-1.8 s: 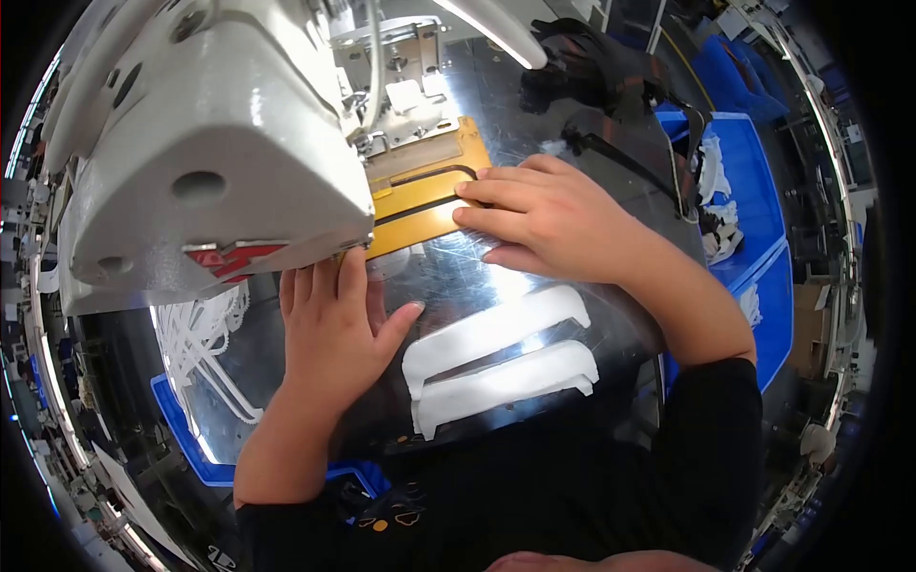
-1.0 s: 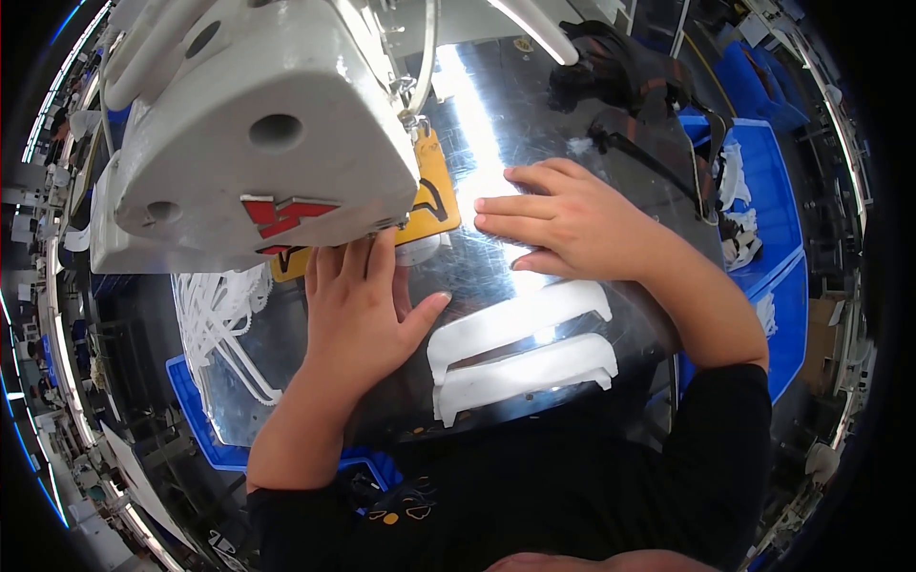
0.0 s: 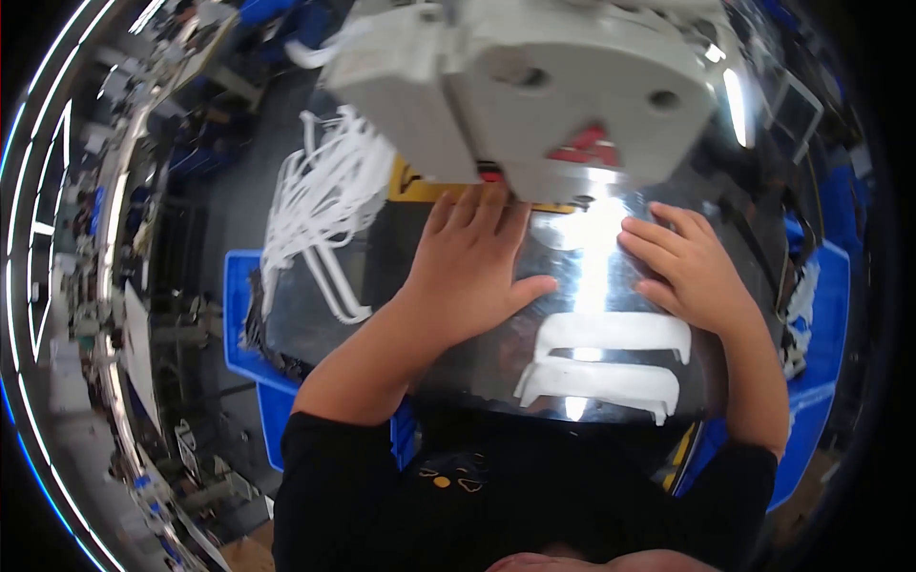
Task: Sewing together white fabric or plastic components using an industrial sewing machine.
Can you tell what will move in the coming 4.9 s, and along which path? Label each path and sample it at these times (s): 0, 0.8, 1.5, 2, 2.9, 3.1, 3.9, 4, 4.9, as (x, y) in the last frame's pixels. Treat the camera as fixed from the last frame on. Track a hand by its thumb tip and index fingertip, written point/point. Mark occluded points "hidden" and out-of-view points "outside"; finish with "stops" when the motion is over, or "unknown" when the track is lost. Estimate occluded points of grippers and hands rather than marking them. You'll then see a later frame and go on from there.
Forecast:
yellow hinged sewing template: (479, 189) (496, 195) (496, 195) (496, 195) (623, 221) (635, 223) (634, 225) (642, 224) (642, 224)
dark curved fabric piece: hidden hidden hidden hidden hidden (637, 238) (629, 228) (628, 225) (200, 293)
bunch of thin white strips: (323, 193) (353, 183) (334, 197) (336, 195) (357, 215) stops
left hand: (528, 268)/(504, 184) (339, 191)/(293, 190) (324, 193)/(282, 193) (317, 173)/(278, 188) (541, 283)/(523, 239) (579, 290)/(584, 256) (565, 283)/(565, 248) (567, 279)/(565, 240) (200, 337)/(197, 339)
right hand: (646, 286)/(628, 239) (644, 277)/(627, 233) (635, 273)/(629, 235) (643, 270)/(645, 241) (678, 242)/(678, 214) (695, 250)/(685, 224) (650, 234)/(651, 196) (655, 235)/(654, 205) (696, 233)/(693, 227)

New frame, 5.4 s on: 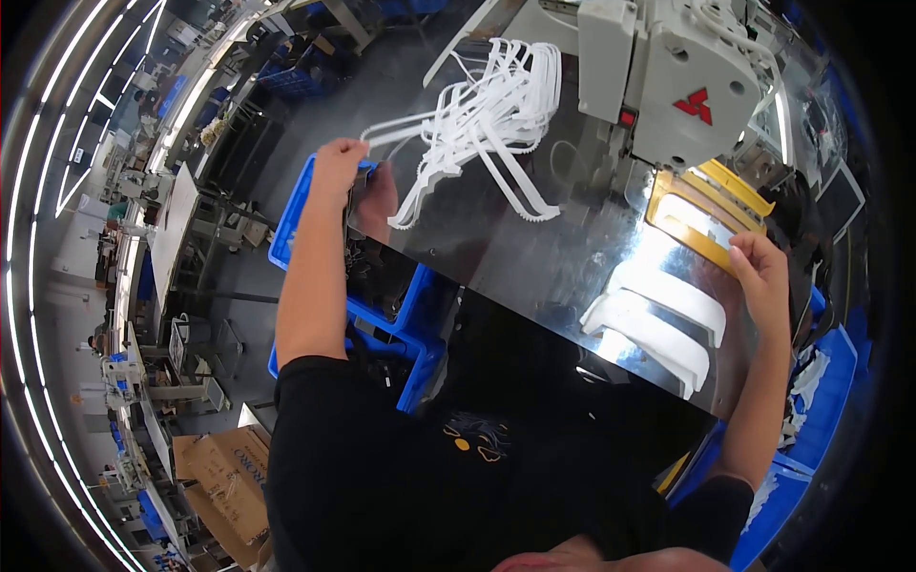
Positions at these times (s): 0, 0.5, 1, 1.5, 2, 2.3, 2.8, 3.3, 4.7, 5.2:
thin white serrated strip: (399, 124) (431, 49) (702, 191) (698, 223) (703, 225) (703, 226) (705, 224) (711, 220) (721, 219) (721, 219)
white curved fabric piece: (673, 293) (673, 293) (673, 293) (673, 293) (673, 293) (673, 293) (673, 293) (673, 293) (680, 294) (711, 235)
left hand: (366, 143)/(366, 148) (418, 52)/(406, 61) (659, 204)/(651, 205) (630, 264)/(653, 229) (635, 259)/(651, 219) (633, 258)/(651, 219) (627, 256)/(641, 218) (631, 255)/(644, 220) (646, 291)/(647, 278) (641, 227)/(663, 212)
right hand: (733, 249)/(732, 250) (728, 271)/(730, 262) (735, 267)/(733, 259) (735, 254)/(754, 264) (733, 263)/(756, 270) (733, 263)/(756, 271) (735, 266)/(756, 273) (739, 268)/(751, 267) (685, 322)/(681, 277) (741, 254)/(743, 276)

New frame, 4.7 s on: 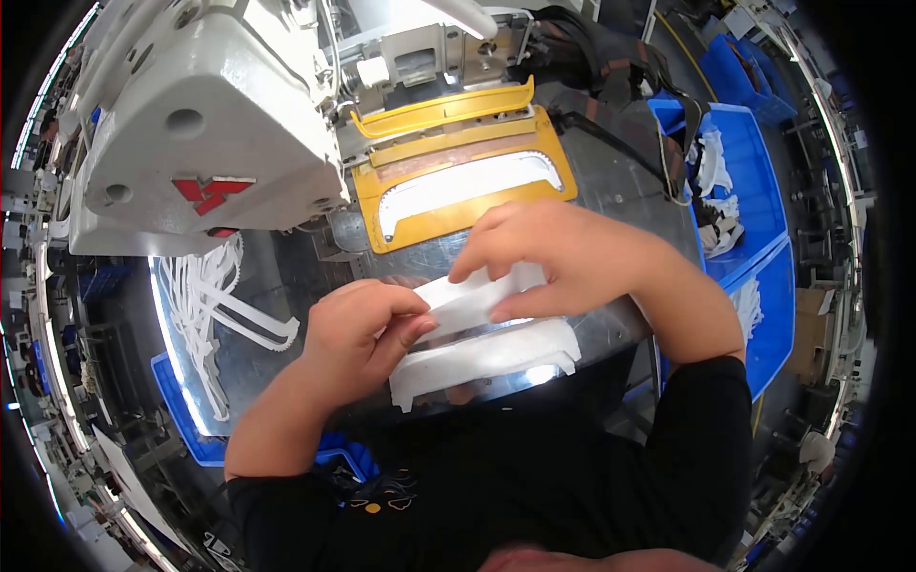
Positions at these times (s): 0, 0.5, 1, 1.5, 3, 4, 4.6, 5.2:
white curved fabric piece: (472, 297) (467, 194) (464, 184) (465, 186) (468, 188) (468, 188) hidden hidden
dark curved fabric piece: hidden hidden hidden hidden hidden (615, 122) (436, 197) (426, 201)
left hand: (432, 325)/(421, 315) (373, 271)/(386, 229) (389, 274)/(382, 225) (402, 283)/(394, 231) (402, 294)/(392, 243) (424, 321)/(413, 291) (432, 306)/(422, 265) (422, 293)/(398, 233)
right hand: (501, 319)/(461, 276) (527, 172)/(550, 187) (525, 166)/(550, 173) (531, 167)/(558, 176) (554, 154)/(577, 155) (604, 95)/(607, 87) (422, 194)/(434, 186) (415, 195)/(433, 185)

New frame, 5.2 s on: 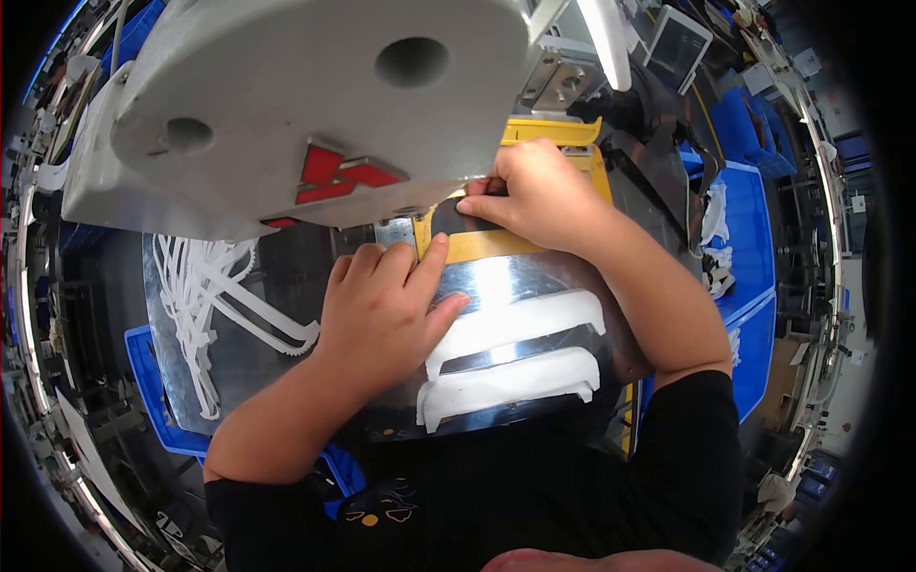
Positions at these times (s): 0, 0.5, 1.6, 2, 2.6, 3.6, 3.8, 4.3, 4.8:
yellow hinged sewing template: (501, 214) (501, 214) (501, 214) (501, 214) (501, 214) (501, 214) (513, 205) (428, 209) (417, 211)
dark curved fabric piece: (472, 216) (475, 217) (512, 208) (511, 206) (511, 207) hidden hidden hidden hidden
left hand: (454, 308)/(440, 244) (442, 300)/(433, 247) (420, 303)/(413, 249) (420, 303)/(409, 247) (424, 309)/(415, 250) (439, 304)/(432, 283) (441, 306)/(436, 279) (445, 306)/(441, 255) (445, 310)/(439, 251)
right hand: (462, 207)/(479, 200) (458, 210)/(479, 199) (571, 213)/(601, 214) (606, 243)/(586, 225) (628, 256)/(598, 233) (659, 110)/(615, 124) (625, 137)/(597, 152) (569, 201)/(563, 202) (534, 268)/(521, 242)

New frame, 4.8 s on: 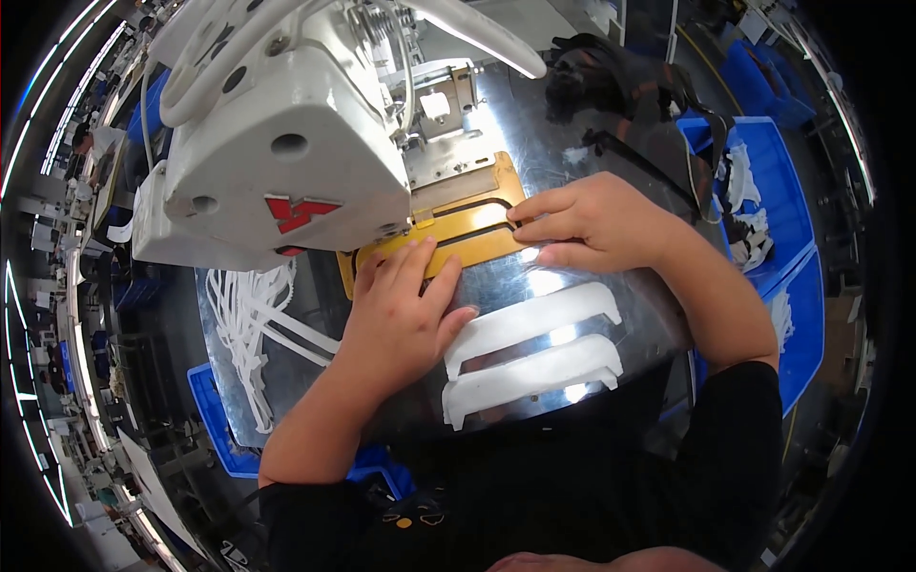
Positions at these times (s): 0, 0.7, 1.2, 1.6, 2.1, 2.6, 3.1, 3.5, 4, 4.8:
yellow hinged sewing template: (432, 229) (464, 229) (487, 209) (497, 188) (487, 183) (476, 192) (452, 201) (426, 208) (400, 232) (352, 255)
left hand: (467, 314)/(453, 261) (502, 331)/(485, 265) (499, 340)/(481, 283) (475, 315)/(444, 260) (460, 302)/(421, 244) (447, 306)/(413, 249) (433, 305)/(399, 242) (436, 309)/(399, 239) (431, 316)/(393, 244) (442, 306)/(398, 230)
right hand: (540, 262)/(528, 240) (533, 284)/(507, 250) (544, 260)/(535, 227) (542, 226)/(528, 195) (540, 222)/(528, 194) (536, 233)/(525, 208) (529, 240)/(515, 216) (528, 248)/(502, 221) (527, 253)/(494, 225) (536, 256)/(505, 224)

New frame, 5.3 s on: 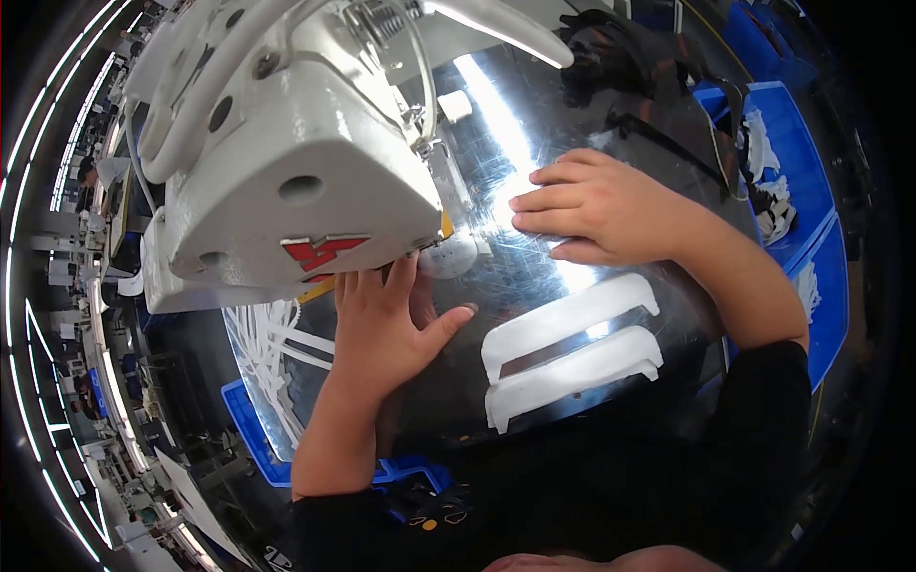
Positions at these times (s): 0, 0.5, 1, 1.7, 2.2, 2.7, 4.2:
yellow hinged sewing template: (358, 272) (372, 269) (400, 268) (426, 256) (431, 254) (509, 215) (527, 197)
left hand: (459, 310)/(412, 240) (457, 326)/(406, 253) (488, 354)/(441, 277) (515, 363)/(481, 270) (493, 336)/(466, 273) (473, 326)/(446, 273) (479, 319)/(443, 262)
right hand: (556, 249)/(520, 219) (549, 251)/(518, 224) (550, 246)/(521, 222) (558, 221)/(554, 207) (563, 225)/(571, 208) (559, 219)/(559, 188) (600, 184)/(609, 166)

